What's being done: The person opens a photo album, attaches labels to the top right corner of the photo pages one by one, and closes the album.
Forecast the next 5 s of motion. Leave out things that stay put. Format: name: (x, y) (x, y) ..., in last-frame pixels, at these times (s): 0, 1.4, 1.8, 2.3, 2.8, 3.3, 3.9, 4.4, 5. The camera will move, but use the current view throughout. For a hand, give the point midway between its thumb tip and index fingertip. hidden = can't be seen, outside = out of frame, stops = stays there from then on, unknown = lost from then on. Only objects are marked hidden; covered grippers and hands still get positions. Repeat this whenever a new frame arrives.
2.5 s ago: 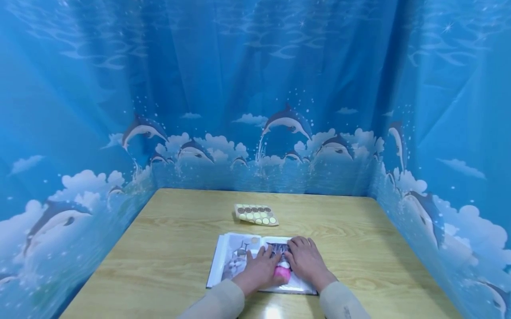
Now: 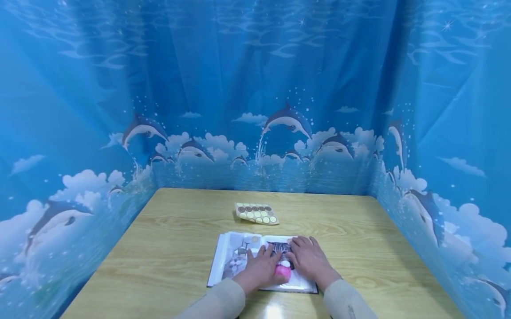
right hand: (287, 248) (301, 246) (300, 248) stops

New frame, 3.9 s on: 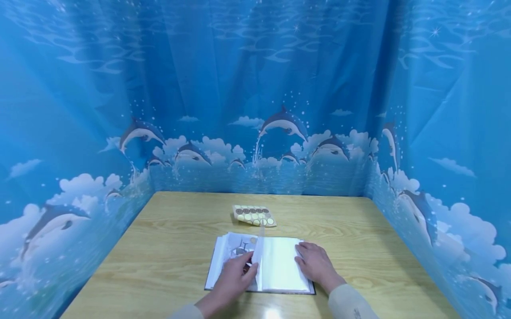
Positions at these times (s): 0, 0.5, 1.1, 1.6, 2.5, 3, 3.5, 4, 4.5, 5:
left hand: (257, 262) (240, 259) (226, 267) (221, 275) (223, 272) (225, 249) (236, 225) (237, 217) stops
right hand: (295, 253) (296, 252) (295, 252) (295, 252) (296, 252) (294, 245) (285, 241) (277, 229) (273, 225) (274, 225)

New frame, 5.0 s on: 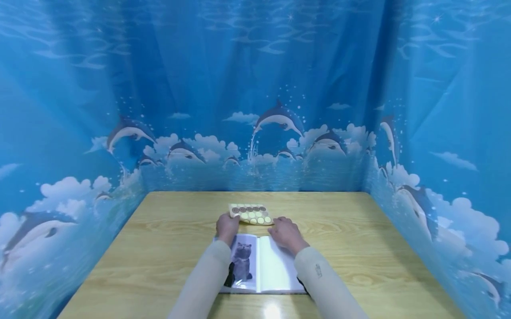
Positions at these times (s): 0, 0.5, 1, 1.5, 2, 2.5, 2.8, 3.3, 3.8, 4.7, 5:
left hand: (235, 217) (237, 217) (241, 213) (243, 216) (238, 208) (246, 214) (255, 218) stops
right hand: (271, 224) (272, 222) (277, 215) (283, 213) (280, 218) (274, 217) (270, 217) (269, 217) (262, 217) stops

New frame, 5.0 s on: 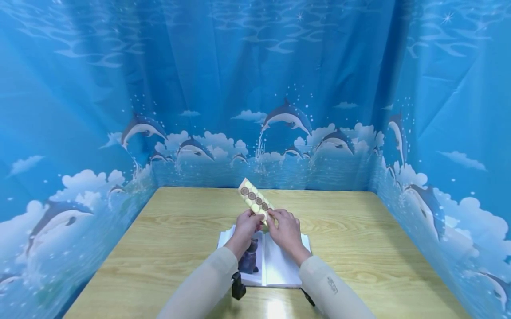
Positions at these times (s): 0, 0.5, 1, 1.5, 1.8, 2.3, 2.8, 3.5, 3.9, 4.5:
round tan sticker: (266, 216) (265, 217) (265, 218) (267, 220) (268, 220) (268, 220) (268, 221) (270, 221) (274, 223) (277, 224)

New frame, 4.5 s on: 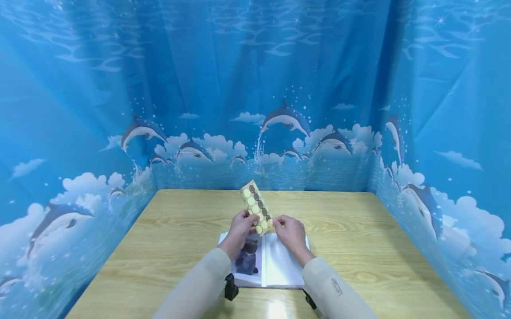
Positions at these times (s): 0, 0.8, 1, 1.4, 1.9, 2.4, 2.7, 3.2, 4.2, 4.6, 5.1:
yellow sheet of round stickers: (256, 206) (236, 204) (224, 208) (204, 231) (195, 243) (198, 239) (189, 238) stops
round tan sticker: (275, 224) (279, 225) (280, 226) (281, 227) (280, 228) (278, 228) (278, 229) (276, 229) (272, 229) (270, 230) (265, 232)
left hand: (257, 215) (233, 212) (219, 215) (197, 237) (178, 242) (192, 227) (208, 225) (237, 234) (248, 261) stops
right hand: (273, 221) (277, 224) (277, 225) (278, 227) (276, 228) (276, 228) (275, 228) (273, 228) (270, 228) (268, 228) (263, 230)

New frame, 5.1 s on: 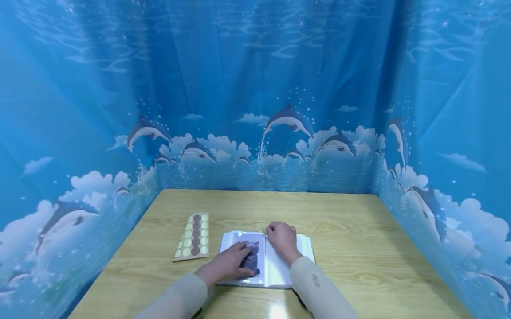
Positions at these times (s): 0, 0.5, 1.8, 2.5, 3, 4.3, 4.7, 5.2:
round tan sticker: (267, 232) (263, 233) (259, 236) (257, 238) hidden hidden hidden hidden
right hand: (266, 230) (264, 230) (257, 237) (257, 241) (257, 244) stops

